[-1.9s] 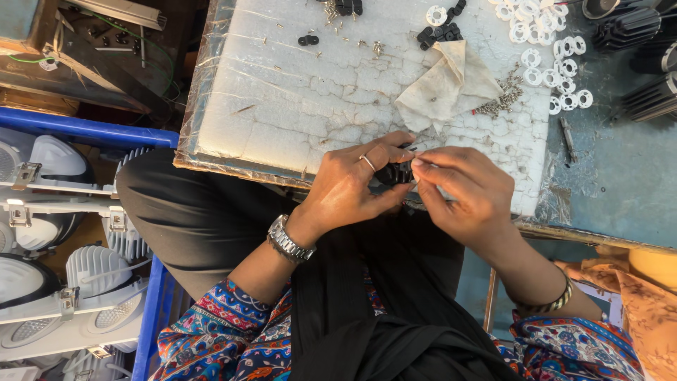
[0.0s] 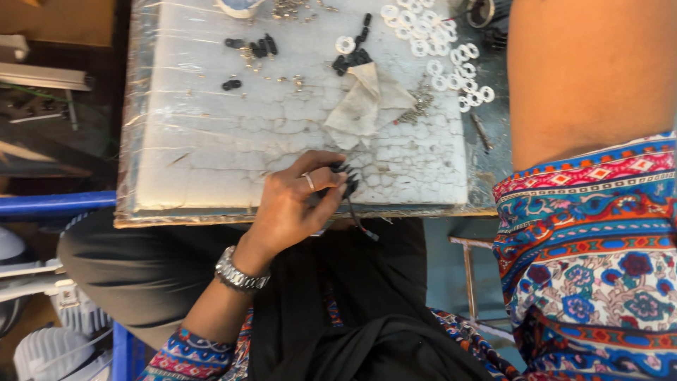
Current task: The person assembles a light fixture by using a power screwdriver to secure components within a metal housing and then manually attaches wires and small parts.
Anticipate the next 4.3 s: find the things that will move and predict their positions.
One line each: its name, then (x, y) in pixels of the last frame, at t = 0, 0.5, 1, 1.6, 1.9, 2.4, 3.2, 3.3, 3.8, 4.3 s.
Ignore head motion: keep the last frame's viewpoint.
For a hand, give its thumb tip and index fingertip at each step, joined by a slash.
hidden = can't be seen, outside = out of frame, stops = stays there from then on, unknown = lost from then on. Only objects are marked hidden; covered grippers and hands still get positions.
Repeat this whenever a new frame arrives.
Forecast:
green power screwdriver: hidden hidden (536, 24) (572, 32) (551, 87) (507, 125) (489, 130) (488, 129) (496, 129) (484, 125)

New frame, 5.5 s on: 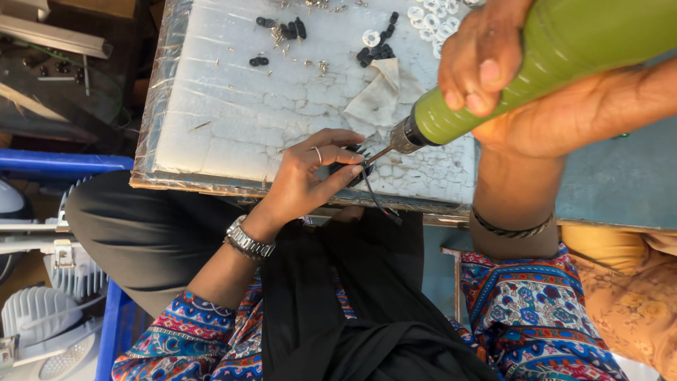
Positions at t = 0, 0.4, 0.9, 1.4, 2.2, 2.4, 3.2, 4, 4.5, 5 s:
black finned metal light housing with wire: (351, 166) (355, 168) (355, 172) (357, 173) (359, 178) (358, 181) (359, 178) stops
green power screwdriver: (529, 58) (509, 70) (496, 70) (494, 70) (536, 44) (534, 47) (527, 52) (544, 33) (579, 25) (566, 36)
left hand: (357, 171)/(360, 160) (358, 170)/(360, 160) (359, 166)/(359, 157) (358, 167)/(363, 157) (364, 181)/(355, 164) (361, 185)/(355, 166) (361, 178)/(360, 168) (371, 186)/(358, 167) stops
right hand: outside/(527, 66) outside/(519, 50) outside/(511, 58) outside/(509, 59) outside/(489, 56) outside/(490, 66) outside/(488, 22) outside/(530, 11) outside/(598, 1) outside/(568, 14)

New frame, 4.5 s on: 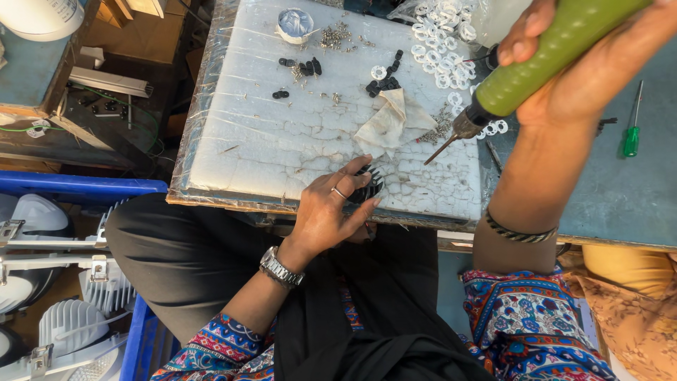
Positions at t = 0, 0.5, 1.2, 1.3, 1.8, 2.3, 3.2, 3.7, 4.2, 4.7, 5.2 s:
green power screwdriver: (545, 55) (531, 64) (557, 61) (553, 59) (538, 65) (549, 66) (580, 87) (625, 48) (592, 57) (545, 74) (536, 58)
left hand: (375, 202)/(364, 180) (373, 200)/(364, 178) (373, 201)/(362, 183) (374, 201)/(361, 184) (375, 202)/(359, 185) (376, 207)/(358, 166) (425, 139)/(423, 135) (398, 140)/(399, 128) (373, 212)/(366, 201) (372, 204)/(358, 198) (367, 196)/(361, 190)
right hand: outside/(557, 36) (638, 36)/(531, 46) (665, 31)/(581, 25) (654, 22)/(584, 14) (636, 14)/(557, 21) (675, 37)/(563, 44) (659, 59)/(579, 60) outside/(556, 33) outside/(501, 34) outside/(496, 35) (655, 69)/(491, 31)

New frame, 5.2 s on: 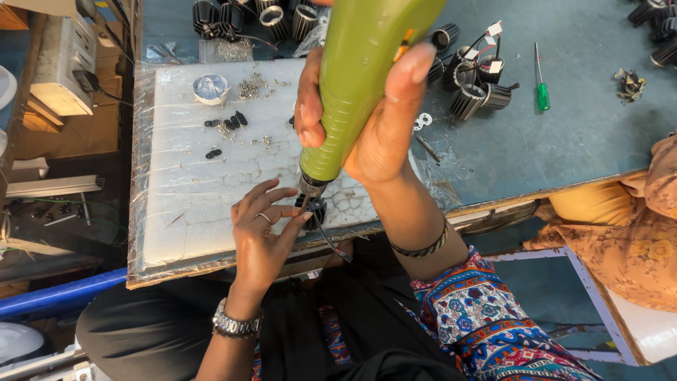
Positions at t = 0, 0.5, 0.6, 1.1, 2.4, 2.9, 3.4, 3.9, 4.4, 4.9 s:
black finned metal light housing with wire: (311, 211) (311, 211) (298, 220) (299, 216) (311, 217) stops
green power screwdriver: (354, 76) (363, 97) (368, 100) (369, 101) (383, 132) (354, 139) (408, 125) (400, 124) (387, 135) (377, 109)
left hand: (308, 217)/(299, 213) (309, 211)/(296, 205) (315, 221)/(297, 205) (322, 229)/(302, 209) (327, 227)/(309, 195) (327, 230)/(309, 200) (327, 227)/(306, 194) stops
right hand: (434, 64)/(317, 64) (456, 41)/(369, 76) (468, 57)/(375, 85) (468, 60)/(371, 87) (455, 109)/(390, 112) (427, 133)/(340, 93) (490, 109)/(422, 104) (481, 113)/(409, 108) (423, 102)/(400, 129) (418, 78)/(377, 73)

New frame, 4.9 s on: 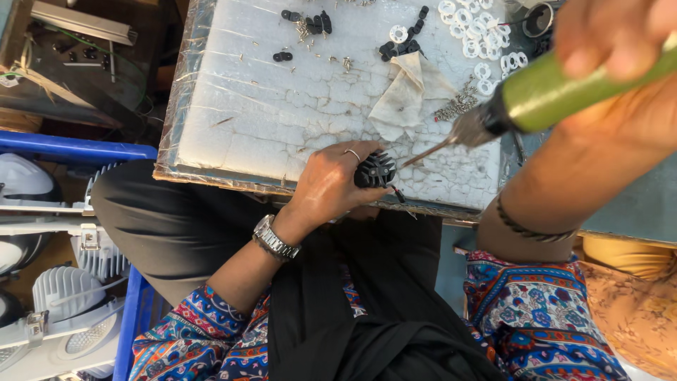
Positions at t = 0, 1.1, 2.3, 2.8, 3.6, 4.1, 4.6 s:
black finned metal light housing with wire: (374, 170) (347, 133) (501, 1) hidden hidden hidden hidden
green power screwdriver: (582, 83) outside hidden hidden hidden hidden hidden
left hand: (388, 191)/(378, 143) (332, 104)/(339, 116) (351, 142)/(348, 119) (383, 154)/(372, 149) (375, 157)/(363, 162) (377, 181)/(418, 149) (381, 189)/(408, 146)
right hand: outside/(623, 24) outside (448, 34)/outside unknown

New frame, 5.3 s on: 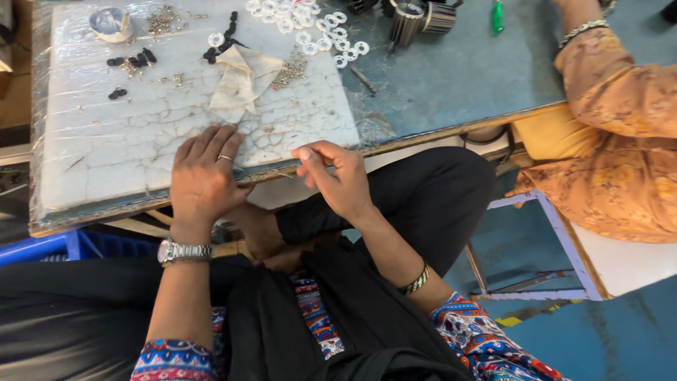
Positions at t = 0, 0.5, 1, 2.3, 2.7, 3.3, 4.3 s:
black finned metal housing with wired LED chip: (407, 23) (407, 23) (408, 43) (345, 50) (223, 137) (205, 146) (207, 154)
left hand: (249, 180)/(239, 134) (226, 154)/(231, 111) (97, 199)/(99, 155) (136, 118)/(131, 107) (227, 148)/(211, 91) (209, 154)/(209, 113) (192, 159)/(195, 110)
right hand: (303, 148)/(294, 147) (419, 67)/(431, 43) (409, 22)/(416, 22) (343, 53)/(345, 15) (230, 152)/(226, 124) (215, 151)/(211, 138) (223, 156)/(230, 148)

